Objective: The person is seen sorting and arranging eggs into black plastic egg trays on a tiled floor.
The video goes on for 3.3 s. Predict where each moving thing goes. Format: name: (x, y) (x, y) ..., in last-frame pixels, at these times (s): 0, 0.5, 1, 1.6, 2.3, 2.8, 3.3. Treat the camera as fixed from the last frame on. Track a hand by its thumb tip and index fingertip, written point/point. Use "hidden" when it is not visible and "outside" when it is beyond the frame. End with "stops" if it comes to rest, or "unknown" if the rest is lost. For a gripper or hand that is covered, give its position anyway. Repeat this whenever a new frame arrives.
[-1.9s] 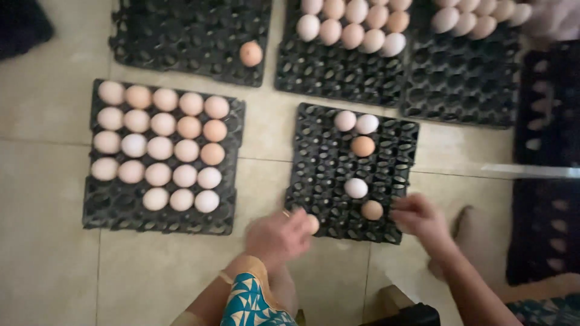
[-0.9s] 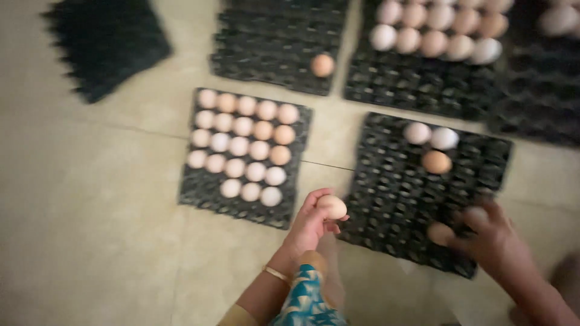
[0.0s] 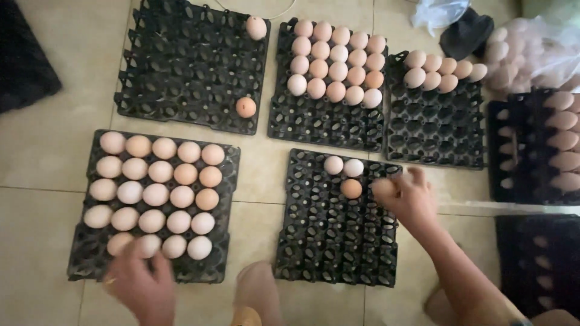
black plastic egg tray: (339, 218) (339, 218) (357, 220) (353, 214) (401, 232) (431, 218) (479, 227)
white egg: (351, 193) (329, 166) (396, 165) stops
brown egg: (383, 188) (388, 169) stops
pale beige egg: hidden hidden (413, 178) (479, 174) stops
left hand: (160, 250)/(144, 239) (280, 248)/(278, 229) (303, 245)/(288, 224) (306, 231)/(291, 221) (309, 240)/(299, 221) unknown
right hand: (379, 198)/(389, 181) (337, 173)/(331, 156) (411, 178)/(414, 167) (399, 216)/(393, 218) (456, 233)/(449, 231) (491, 217)/(500, 215) outside

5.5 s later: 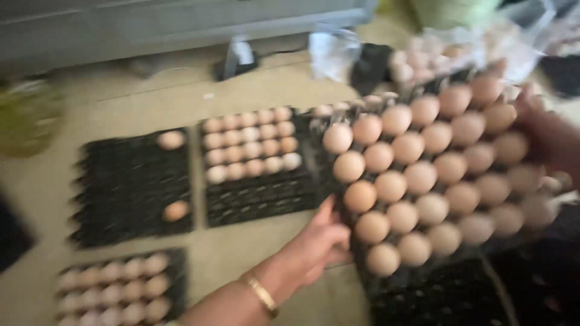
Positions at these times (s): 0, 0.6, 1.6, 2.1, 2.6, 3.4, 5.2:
black plastic tray of eggs: (435, 177) (277, 309) (270, 301) stops
cream egg: hidden (215, 292) (217, 278) (189, 291) (201, 292) (199, 305) (168, 317)
left hand: (344, 239)/(352, 197) outside/(216, 316) (217, 282)/(209, 276) (191, 298)/(188, 277) (181, 292)/(196, 273) (196, 287)/(202, 285) (160, 308)/(165, 300)

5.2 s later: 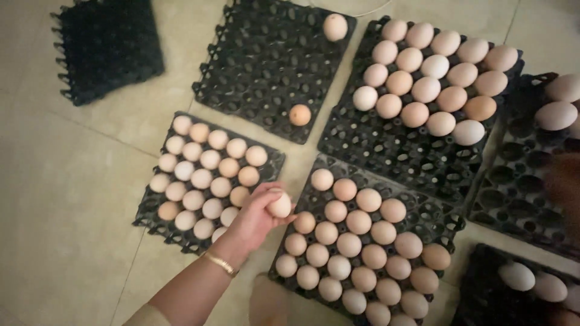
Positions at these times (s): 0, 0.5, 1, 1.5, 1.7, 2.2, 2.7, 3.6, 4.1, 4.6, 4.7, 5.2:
cream egg: (279, 204) (279, 211) (287, 217) (295, 224) (302, 227) (330, 209) (358, 194) (435, 141) (440, 148) stops
cream egg: (322, 179) (314, 181) (404, 207) (410, 209) (383, 237) (390, 246) (442, 245) (506, 185) (456, 176) (413, 139) stops
light brown egg: (304, 222) (304, 222) (312, 219) (315, 210) (327, 219) (369, 211) (436, 207) (466, 157) stops
left hand: (278, 194)/(281, 186) (273, 190)/(273, 198) (304, 224)/(307, 213) (310, 218)/(321, 201) (322, 224)/(331, 212) (326, 180)/(346, 192) (367, 198)/(371, 177) (445, 152)/(453, 129) (326, 178)/(326, 164) (292, 225)/(293, 211) (303, 218)/(305, 204) (339, 206)/(343, 188)
right hand: (504, 178)/(502, 172) (320, 186)/(317, 169) (427, 194)/(405, 185) (419, 202)/(407, 188) (363, 223)/(358, 202) (375, 225)/(368, 184) (450, 218)/(428, 198) (546, 194)/(535, 166) (450, 184)/(471, 161) (417, 194)/(416, 181) (416, 203)/(414, 189) (378, 212)/(377, 190)

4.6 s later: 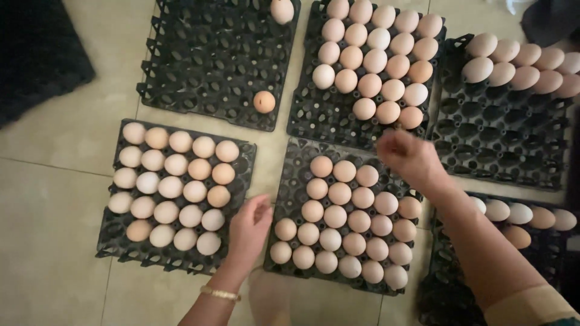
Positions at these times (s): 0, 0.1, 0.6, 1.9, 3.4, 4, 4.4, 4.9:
light brown egg: (321, 167) (321, 167) (326, 168) (326, 95) (327, 101) stops
beige egg: (344, 171) (344, 171) (346, 173) (349, 106) stops
pale pink egg: (340, 194) (340, 194) (340, 194) (340, 194) (390, 192) (504, 192) (517, 94) (483, 102)
left hand: (272, 211)/(269, 198) (281, 202)/(280, 188) (314, 184)/(315, 166) (333, 104)/(323, 76) (287, 207)/(285, 196) (265, 235)/(265, 222) (252, 231)/(250, 221) (263, 240)/(262, 229)
right hand: (382, 159)/(380, 147) (383, 168)/(379, 155) (350, 183)/(345, 163) (382, 184)/(369, 164) (415, 198)/(391, 175) (514, 191)/(506, 175) (502, 100)/(529, 88) (498, 206)/(503, 201)

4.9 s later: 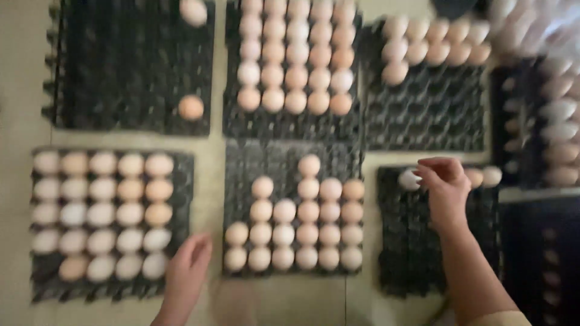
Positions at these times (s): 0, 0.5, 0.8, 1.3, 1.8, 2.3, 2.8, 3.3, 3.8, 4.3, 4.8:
pale pink egg: (331, 188) (331, 188) (324, 194) (342, 212) (399, 279) (392, 284) (383, 291) (385, 292) (384, 269) (384, 245) (410, 260)
off-white egg: (352, 258) (352, 258) (352, 258) (352, 258) (352, 258) (350, 253) (369, 258) (371, 262) (349, 267) stops
beige egg: (352, 212) (352, 212) (352, 212) (352, 212) (352, 212) (352, 212) (352, 212) (352, 212) (350, 209) (364, 216) (397, 227)
left hand: (209, 252)/(207, 240) (206, 260)/(207, 245) (213, 260)/(215, 244) (230, 254)/(232, 239) (280, 215)/(282, 199) (278, 221)/(277, 208) (249, 254)/(254, 241) (276, 262)/(282, 250) (250, 255)/(256, 243) (255, 245)/(262, 237) (307, 241)/(307, 230)
right hand: (423, 169)/(426, 164) (353, 211)/(352, 188) (324, 207)/(324, 187) (374, 195)/(344, 192) (394, 251)/(392, 255) (354, 260)/(363, 245) (374, 267)/(371, 244) (375, 271)/(373, 247) (354, 222)/(364, 208) (373, 220)/(372, 204) (409, 232)/(396, 204)

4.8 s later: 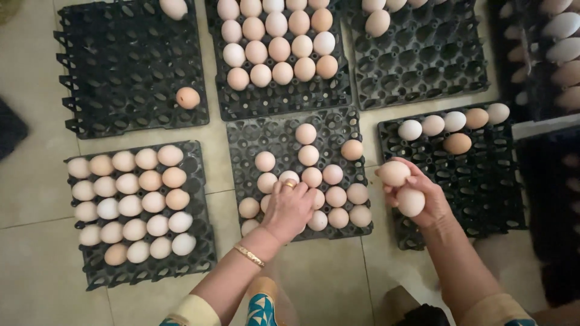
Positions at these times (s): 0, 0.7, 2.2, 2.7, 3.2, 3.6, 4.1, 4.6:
pale pink egg: (411, 202) (426, 48) (425, 25) stops
beige egg: (394, 173) (426, 13) (405, 29) stops
pale pink egg: (314, 198) hidden (251, 224) (245, 225) (239, 234) (232, 221) (240, 161) (284, 99)
pinkish beige egg: (311, 177) (311, 177) (312, 187) (309, 189) (318, 192) (326, 195) (319, 142) (312, 90)
pale pink egg: (288, 179) (288, 179) (288, 179) (288, 179) (292, 191) (298, 182) (346, 91) (335, 94)
left hand: (313, 204)/(312, 193) (316, 196)/(316, 190) (231, 226)/(244, 207) (221, 221)/(239, 206) (231, 212)/(235, 219) (208, 209)/(229, 201) (237, 160)/(236, 146) (292, 110)/(278, 87)
right hand: (410, 178)/(394, 156) (423, 20)/(435, 5) (314, 194)/(311, 183) (324, 162)/(300, 171) (300, 204)/(289, 183) (312, 185)/(297, 166) (340, 106)/(344, 80) (310, 104)/(306, 87)

